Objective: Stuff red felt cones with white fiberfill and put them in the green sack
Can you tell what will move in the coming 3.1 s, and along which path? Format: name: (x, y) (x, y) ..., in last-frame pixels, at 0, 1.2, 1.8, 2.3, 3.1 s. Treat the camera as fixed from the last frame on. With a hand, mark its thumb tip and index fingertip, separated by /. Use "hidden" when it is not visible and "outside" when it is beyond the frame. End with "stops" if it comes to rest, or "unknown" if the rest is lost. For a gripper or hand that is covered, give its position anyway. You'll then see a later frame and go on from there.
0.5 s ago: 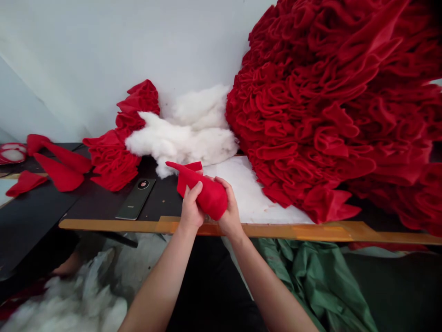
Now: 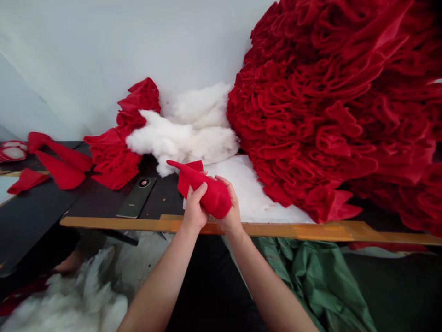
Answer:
stuffed red felt cone: (211, 194) (200, 190) (192, 188) (195, 188) (183, 191)
left hand: (205, 182)/(205, 175) (196, 180)/(192, 173) (184, 175)/(189, 177) (186, 177)/(187, 173) (174, 174)/(183, 176)
right hand: (214, 192)/(218, 179) (212, 199)/(208, 191) (207, 197)/(200, 191) (206, 199)/(200, 186) (203, 191)/(193, 189)

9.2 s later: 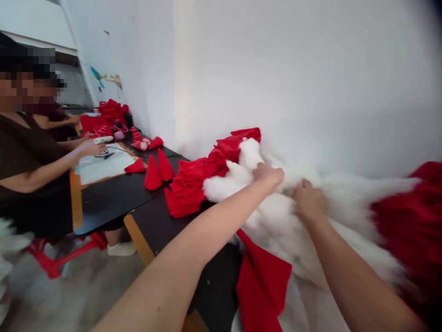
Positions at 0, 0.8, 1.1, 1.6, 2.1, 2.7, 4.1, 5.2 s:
stuffed red felt cone: hidden outside outside outside outside outside (280, 268) (283, 271)
heap of white fiberfill: (290, 205) (277, 200) (281, 202) (281, 202) (281, 202) (281, 202) hidden (260, 189)
right hand: (295, 188)/(297, 189) (331, 298)/(321, 282) unknown

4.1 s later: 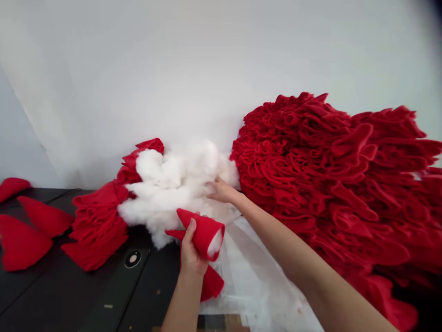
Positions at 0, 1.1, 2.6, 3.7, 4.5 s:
stuffed red felt cone: (204, 233) (206, 234) (212, 237) (233, 260) (228, 277)
heap of white fiberfill: hidden (174, 188) (193, 183) stops
left hand: (194, 219)/(198, 215) (192, 219)/(197, 217) (201, 221)/(205, 221) (229, 243)/(234, 242) (222, 262)/(226, 257)

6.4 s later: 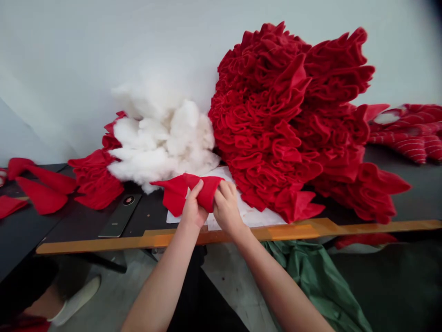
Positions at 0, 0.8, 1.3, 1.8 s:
stuffed red felt cone: (207, 191) (195, 198) (190, 202) (198, 201)
left hand: (200, 180)/(203, 180) (191, 188)/(190, 183) (185, 189)/(185, 184) (204, 201)/(194, 186)
right hand: (213, 197)/(203, 190) (206, 213)/(193, 201) (211, 217)/(201, 205) (215, 202)/(211, 197)

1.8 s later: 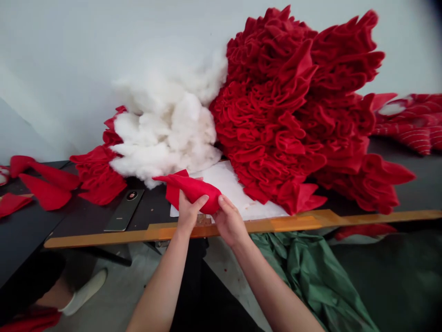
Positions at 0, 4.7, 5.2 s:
stuffed red felt cone: (202, 195) (296, 242) outside
left hand: (207, 194)/(197, 180) (298, 245)/(279, 224) unknown
right hand: (219, 195)/(214, 190) (350, 272)/(321, 242) unknown

